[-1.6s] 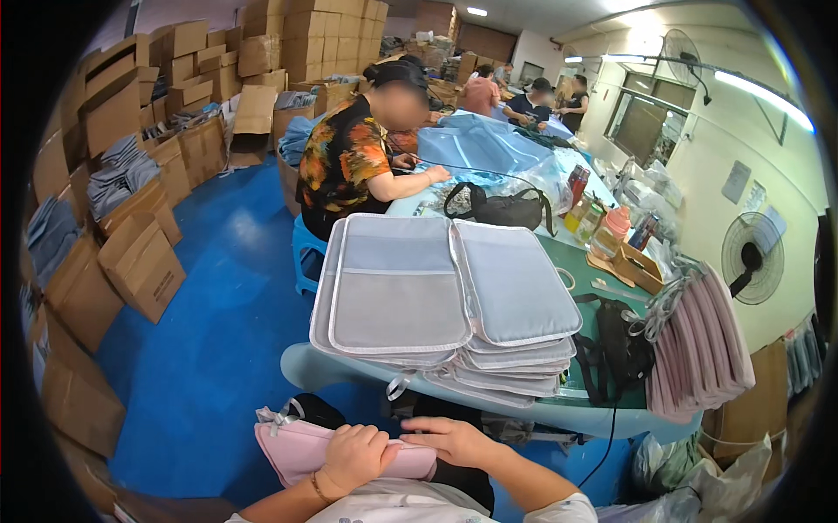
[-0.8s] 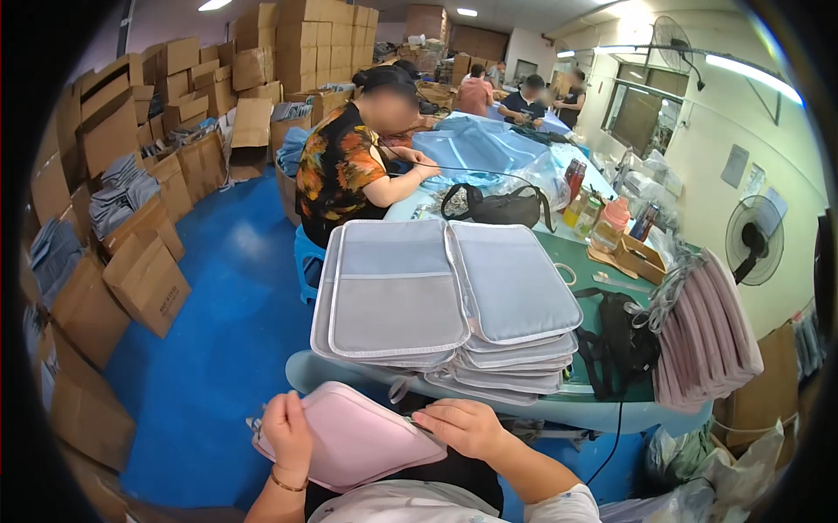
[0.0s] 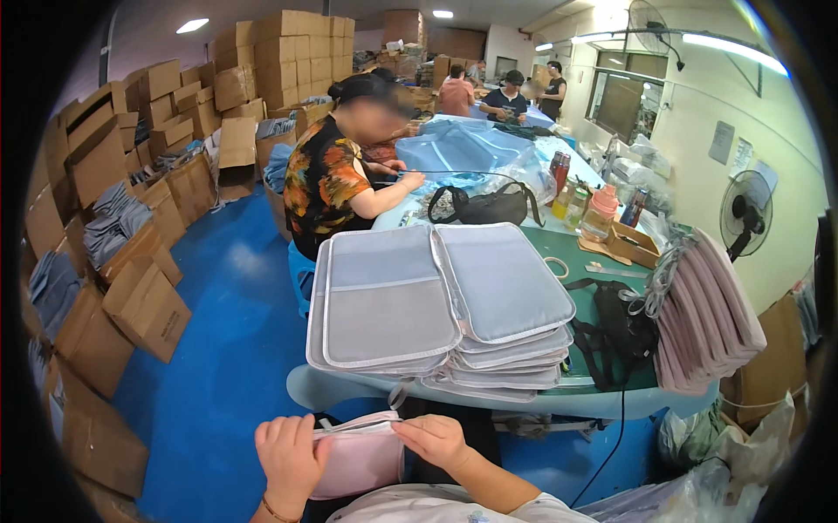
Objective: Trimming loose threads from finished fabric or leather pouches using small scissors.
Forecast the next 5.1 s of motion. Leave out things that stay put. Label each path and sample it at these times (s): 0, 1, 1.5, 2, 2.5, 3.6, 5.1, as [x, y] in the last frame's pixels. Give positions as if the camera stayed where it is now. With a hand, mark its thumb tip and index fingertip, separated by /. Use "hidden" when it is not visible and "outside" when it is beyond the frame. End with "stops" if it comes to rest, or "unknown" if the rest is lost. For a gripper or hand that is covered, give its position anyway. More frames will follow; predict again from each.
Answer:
pink zippered pouch: [347, 458] [358, 462] [352, 460] [360, 466] [327, 458] [357, 462] [375, 474]
left hand: [329, 439]/[308, 429] [359, 430]/[348, 435] [359, 434]/[354, 434] [355, 439]/[360, 428] [302, 428]/[302, 416] [327, 434]/[315, 430] [377, 471]/[367, 470]
right hand: [400, 432]/[397, 424] [407, 442]/[407, 438] [419, 456]/[410, 446] [382, 444]/[371, 421] [389, 450]/[373, 437] [434, 433]/[427, 422] [393, 459]/[384, 456]

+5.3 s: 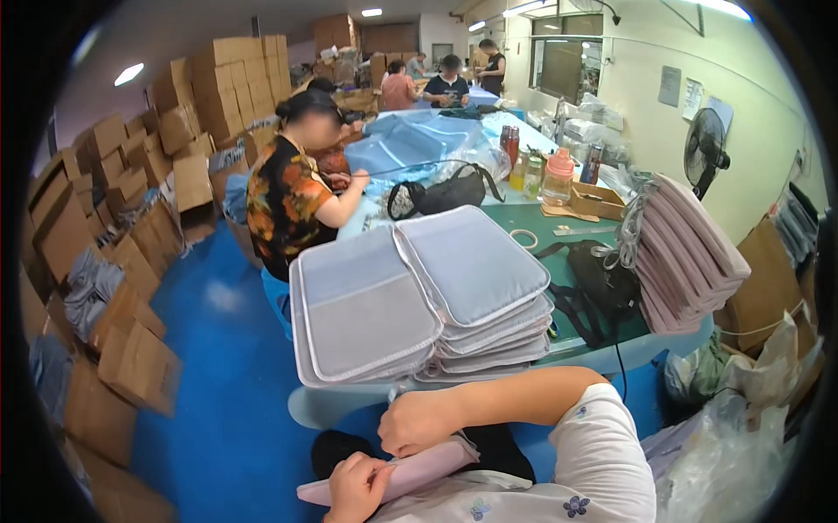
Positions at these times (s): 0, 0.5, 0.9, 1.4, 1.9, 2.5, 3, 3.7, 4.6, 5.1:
pink zippered pouch: [395, 475] [355, 425] [359, 439] [369, 440] [381, 455] [388, 452] [336, 446] [316, 425] [345, 444] [366, 442]
left hand: [390, 471]/[384, 472] [286, 423]/[293, 429] [286, 435]/[296, 436] [305, 408]/[309, 420] [345, 427]/[341, 433] [363, 426]/[358, 430] [259, 423]/[272, 433] [232, 441]/[243, 425] [262, 369]/[283, 375] [245, 377]/[266, 388]
right hand: [405, 454]/[407, 447] [426, 400]/[429, 381] [433, 410]/[428, 398] [449, 417]/[446, 423] [459, 440]/[456, 423] [418, 421]/[405, 395] [419, 436]/[410, 428] [405, 461]/[402, 423] [423, 453]/[403, 425] [429, 432]/[417, 405]

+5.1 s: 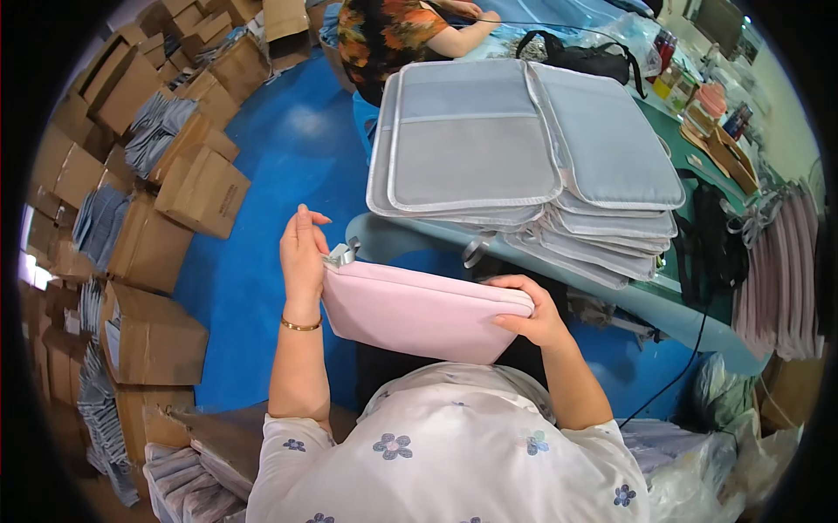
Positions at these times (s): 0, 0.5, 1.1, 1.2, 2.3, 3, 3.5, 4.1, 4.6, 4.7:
pink zippered pouch: [422, 311] [484, 126] [488, 182] [493, 186] [500, 195] hidden hidden hidden hidden hidden
open pouch with grey lining: [547, 133] [547, 133] [547, 133] [547, 133] [547, 133] [547, 133] [547, 133] [549, 142] [525, 154] [532, 154]
left hand: [302, 207]/[326, 222] [387, 235]/[418, 223] [430, 229]/[446, 224] [418, 218]/[435, 216] [402, 234]/[407, 222] [473, 309]/[483, 277] [410, 240]/[415, 226] [397, 214]/[377, 187] [476, 187]/[479, 163] [514, 173]/[521, 149]
right hand: [495, 323]/[494, 286] [603, 298]/[611, 297] [559, 281]/[551, 280] [567, 280]/[557, 277] [563, 289]/[554, 258] unknown

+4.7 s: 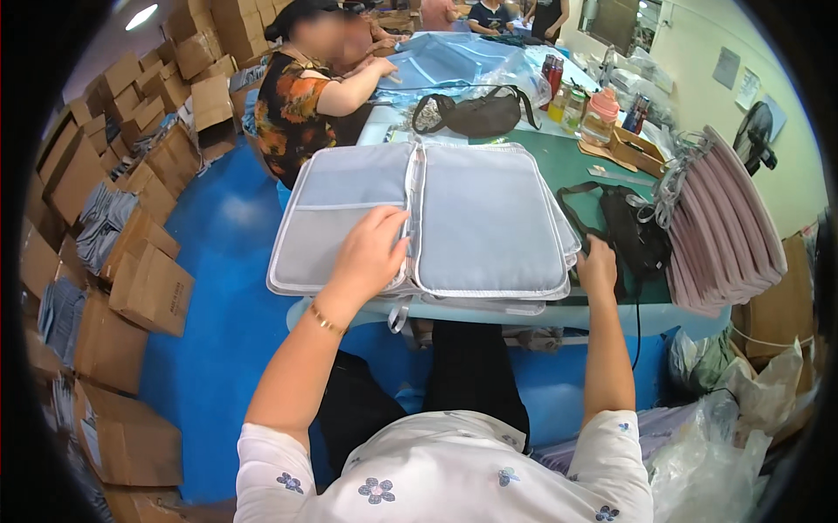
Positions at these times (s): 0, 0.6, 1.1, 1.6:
small blue thread scissors: hidden [587, 232] [455, 207] [421, 209]
left hand: [406, 239]/[407, 217] [414, 209]/[403, 220] [422, 216]/[415, 222] [422, 210]/[415, 216]
right hand: [578, 249]/[589, 237] [597, 243]/[597, 239] [471, 219]/[475, 197] [451, 214]/[459, 206]

